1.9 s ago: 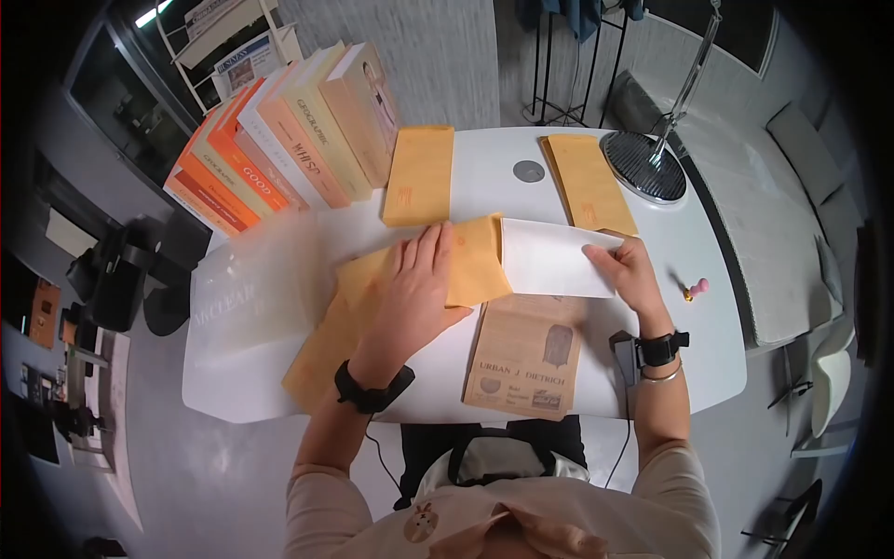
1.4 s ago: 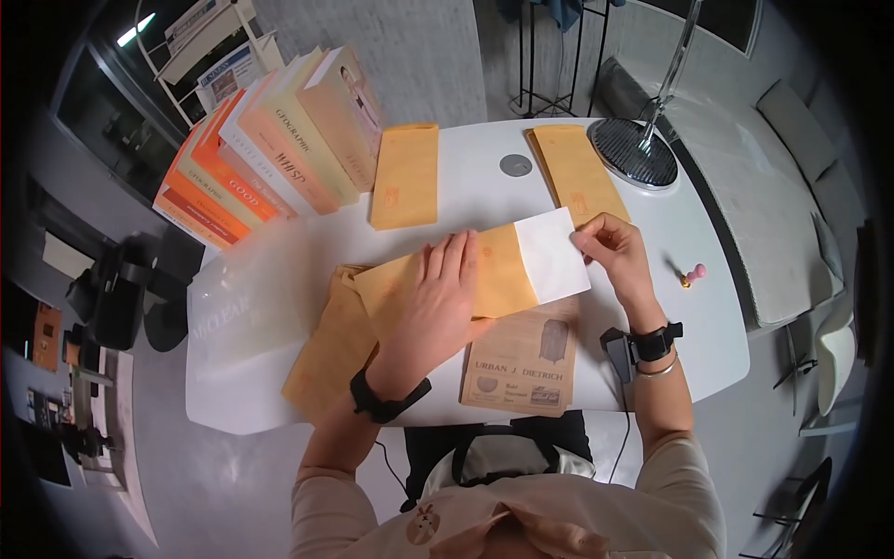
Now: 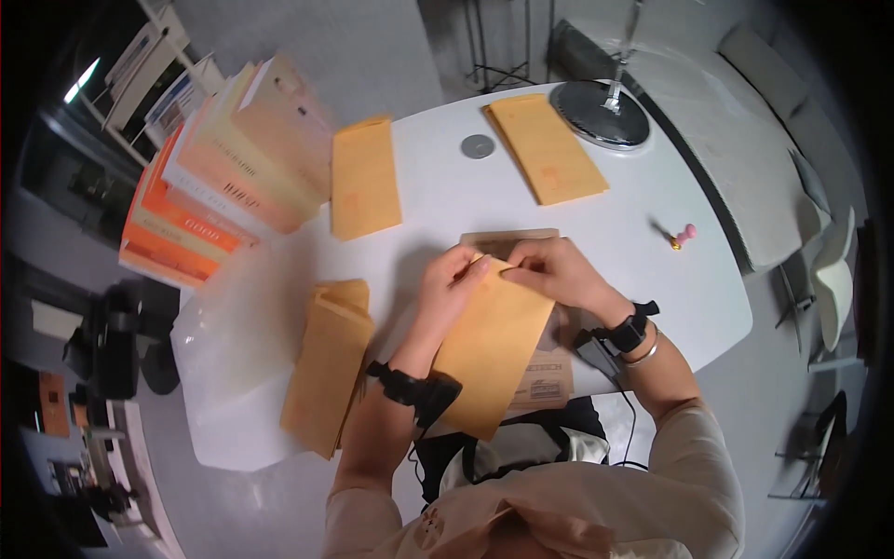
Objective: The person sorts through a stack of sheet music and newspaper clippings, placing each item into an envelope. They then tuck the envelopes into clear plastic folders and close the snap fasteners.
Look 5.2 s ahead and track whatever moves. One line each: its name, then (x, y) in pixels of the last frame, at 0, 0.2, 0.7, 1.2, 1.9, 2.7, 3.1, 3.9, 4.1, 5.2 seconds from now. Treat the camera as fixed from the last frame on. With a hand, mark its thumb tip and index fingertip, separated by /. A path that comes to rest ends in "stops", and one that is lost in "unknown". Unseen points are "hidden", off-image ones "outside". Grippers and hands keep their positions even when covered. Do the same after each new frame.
yellow paper envelope: (492, 342) (485, 338) (499, 328) (495, 329) (490, 308) (478, 254) (529, 135) (532, 152) stops
Urban J. Dietrich newspaper sheets: (542, 342) (542, 342) (542, 342) (542, 342) (542, 342) (542, 342) (542, 342) (498, 309) (494, 297) (483, 286)
pink-handled brass seal stamp: (683, 236) (683, 236) (683, 236) (666, 234) (673, 246) (681, 260) stops
left hand: (482, 260)/(481, 268) (463, 255)/(467, 256) (475, 304)/(480, 289) (477, 306)/(481, 293) (469, 292)/(470, 286) (457, 268)/(456, 253) (451, 262)/(456, 253) (471, 286)/(447, 241) (460, 270)/(463, 266) (434, 251)/(442, 255)
right hand: (511, 276)/(512, 274) (522, 274)/(530, 274) (563, 231)/(563, 225) (663, 225)/(660, 224) (612, 220)/(604, 212) (529, 290)/(519, 257) (572, 146)/(574, 143) (535, 254)/(542, 243) (537, 232)/(537, 232) (540, 221)/(540, 234)

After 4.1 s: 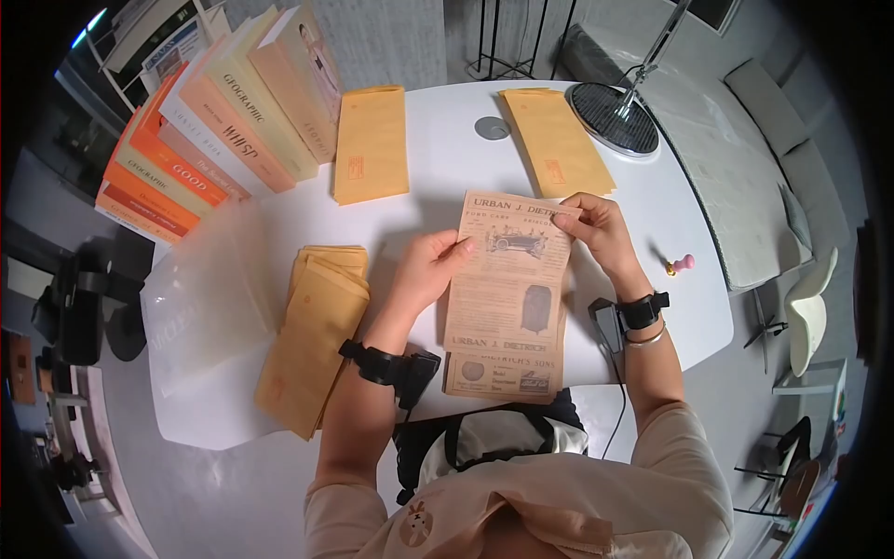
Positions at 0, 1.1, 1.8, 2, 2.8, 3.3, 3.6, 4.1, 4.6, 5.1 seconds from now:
yellow paper envelope: (310, 347) (310, 347) (310, 347) (310, 347) (310, 347) (310, 347) (310, 347) (310, 347) (317, 330) (356, 295)
Urban J. Dietrich newspaper sheets: (511, 275) (504, 263) (505, 262) (510, 256) (513, 250) (498, 246) (503, 266) (523, 209) (520, 222) (543, 192)
left hand: (473, 246)/(474, 242) (451, 222)/(456, 228) (441, 219)/(452, 221) (430, 214)/(442, 213) (487, 255)/(487, 235) (484, 246)/(485, 228) (457, 249)/(464, 249) (445, 228)/(432, 193) (351, 361)/(303, 296) (395, 324)/(356, 241)
right hand: (556, 217)/(554, 218) (559, 207)/(556, 220) (558, 207)/(554, 216) (568, 202)/(561, 206) (573, 202)/(564, 196) (539, 222)/(525, 204) (556, 215)/(535, 200) (568, 212)/(561, 198) (542, 227)/(536, 225) (577, 205)/(566, 192)

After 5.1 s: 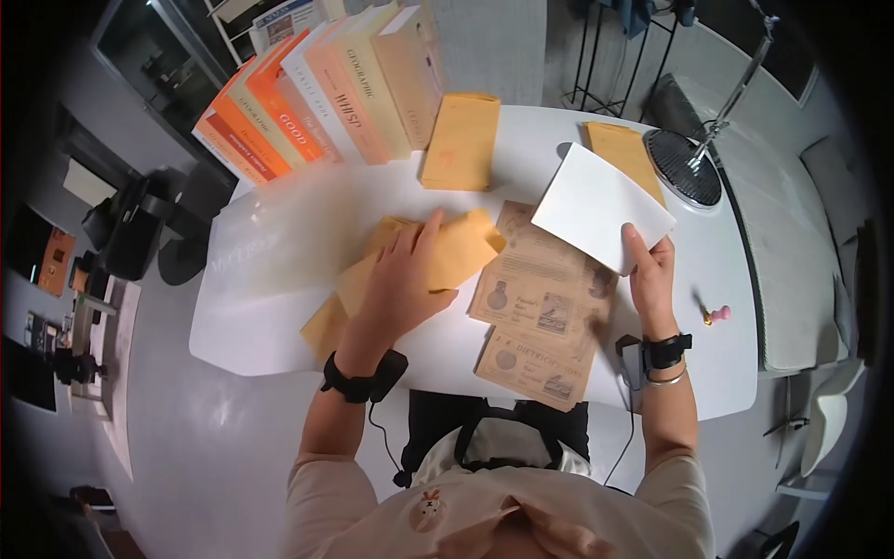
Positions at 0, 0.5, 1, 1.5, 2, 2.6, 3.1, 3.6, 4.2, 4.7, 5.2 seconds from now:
yellow paper envelope: (422, 261) (475, 240) (523, 253) (560, 296) (540, 326) (547, 314) (555, 314) (558, 313) (570, 290) (575, 261) (631, 169)
Urban J. Dietrich newspaper sheets: (601, 208) (600, 251) (611, 247) hidden hidden hidden hidden hidden hidden hidden hidden
pink-handled brass seal stamp: (717, 316) (717, 316) (717, 316) (717, 316) (717, 316) (717, 316) (717, 316) (642, 221) (715, 301) (722, 312) (722, 312)
left hand: (450, 294)/(436, 213) (501, 275)/(518, 199) (548, 294)/(551, 208) (568, 269)/(563, 250) (565, 250)/(554, 264) (544, 242)/(543, 244) (546, 276)/(555, 262) (545, 276)/(548, 275) (549, 257)/(556, 252) (543, 237)/(548, 233) (517, 209)/(512, 188)
right hand: (630, 228)/(623, 215) (620, 248)/(615, 248) (620, 242)/(616, 238) (639, 220)/(618, 212) (574, 266)/(576, 272) (594, 262)/(600, 277) (722, 275)/(741, 261) (613, 240)/(613, 236) (715, 297)/(716, 288) (643, 292)/(643, 269) (662, 194)/(665, 189)

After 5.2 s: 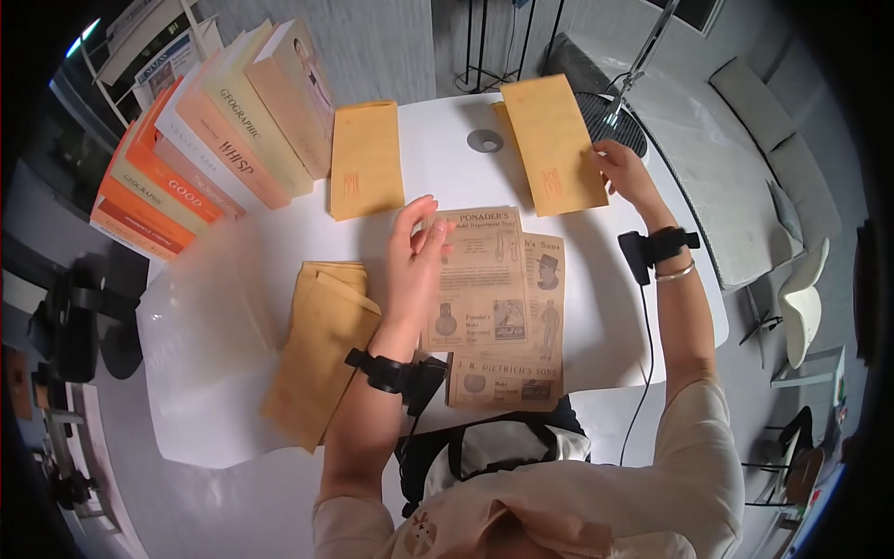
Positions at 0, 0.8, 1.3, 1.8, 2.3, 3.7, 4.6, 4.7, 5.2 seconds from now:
Ponader's newspaper sheets: (478, 279) (484, 275) (489, 284) (484, 268) (491, 274) (489, 257) (498, 256) (503, 253) (505, 241)
left hand: (444, 224)/(432, 200) (462, 266)/(431, 208) (457, 241)/(460, 230) (438, 226)/(444, 214) (445, 229)/(455, 214) (433, 222)/(442, 208) (449, 226)/(444, 210) (457, 229)/(449, 211) (467, 239)/(464, 215)
right hand: (591, 163)/(592, 156) (524, 234)/(528, 227) (549, 206)/(536, 210) (543, 221)/(545, 231) (562, 224)/(541, 231) (547, 210)/(540, 205) (532, 222)/(529, 196) (533, 220)/(536, 184) (527, 227)/(521, 205)

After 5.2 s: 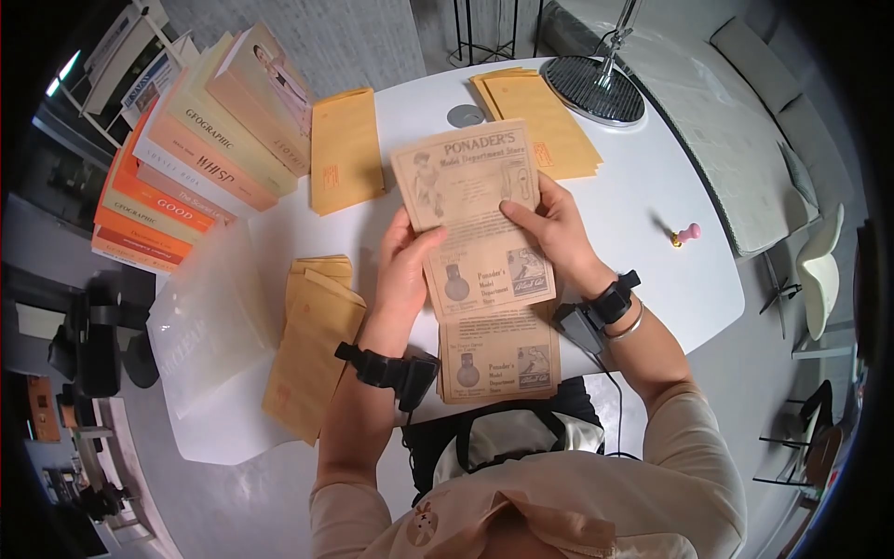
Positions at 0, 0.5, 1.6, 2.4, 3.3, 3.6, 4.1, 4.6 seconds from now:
yellow paper envelope: (311, 356) (311, 356) (315, 341) (386, 293) (393, 300) (409, 289) (469, 286) (479, 300)
Ponader's newspaper sheets: (476, 224) (479, 243) (485, 207) (496, 198) (513, 241) (508, 225) hidden hidden
left hand: (441, 224)/(438, 198) (426, 232)/(420, 234) (351, 346)/(301, 272) (421, 325)/(383, 241) (427, 322)/(410, 242) (451, 313)/(433, 229) (501, 303)/(487, 215) (470, 237)/(467, 227)
right hand: (506, 205)/(499, 181) (526, 183)/(494, 183) (507, 209)/(503, 200) (521, 199)/(515, 193) (525, 229)/(515, 206) (524, 206)/(521, 200) (518, 236)/(502, 228) (516, 196)/(496, 213)

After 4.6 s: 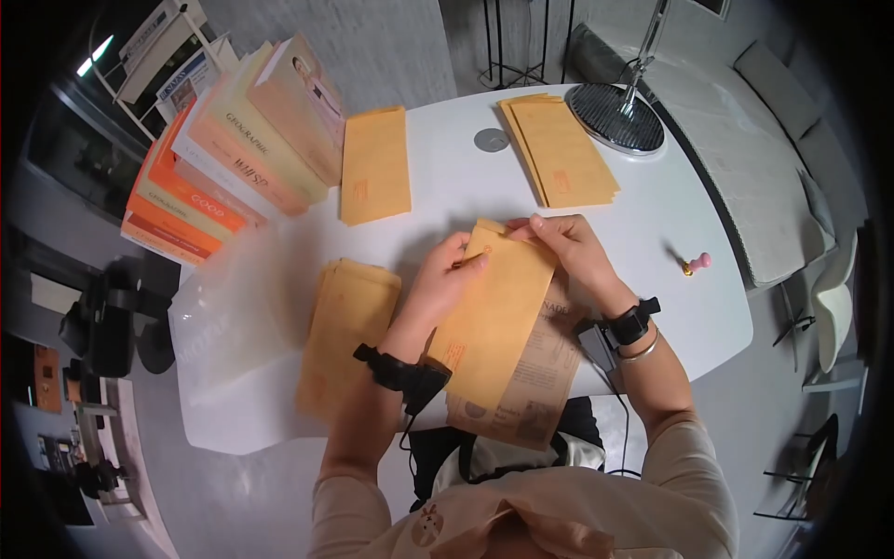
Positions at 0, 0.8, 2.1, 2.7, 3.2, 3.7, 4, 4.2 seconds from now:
yellow paper envelope: (490, 314) (482, 337) (520, 316) (519, 323) (523, 284) (515, 257) (551, 138) (559, 151)
pink-handled brass seal stamp: (697, 263) (697, 263) (700, 263) (511, 226) (698, 268) stops
left hand: (488, 256)/(486, 247) (461, 241)/(461, 251) (494, 302)/(490, 253) (494, 297)/(487, 275) (488, 275)/(479, 252) (480, 260)/(467, 239) (465, 245)/(451, 215) (464, 247)/(454, 220)
right hand: (532, 219)/(513, 235) (524, 264)/(532, 269) (688, 267)/(696, 252) (497, 254)/(497, 245) (698, 263)/(699, 246) (550, 278)/(547, 268) (584, 148)/(579, 147) (608, 170)/(612, 165)

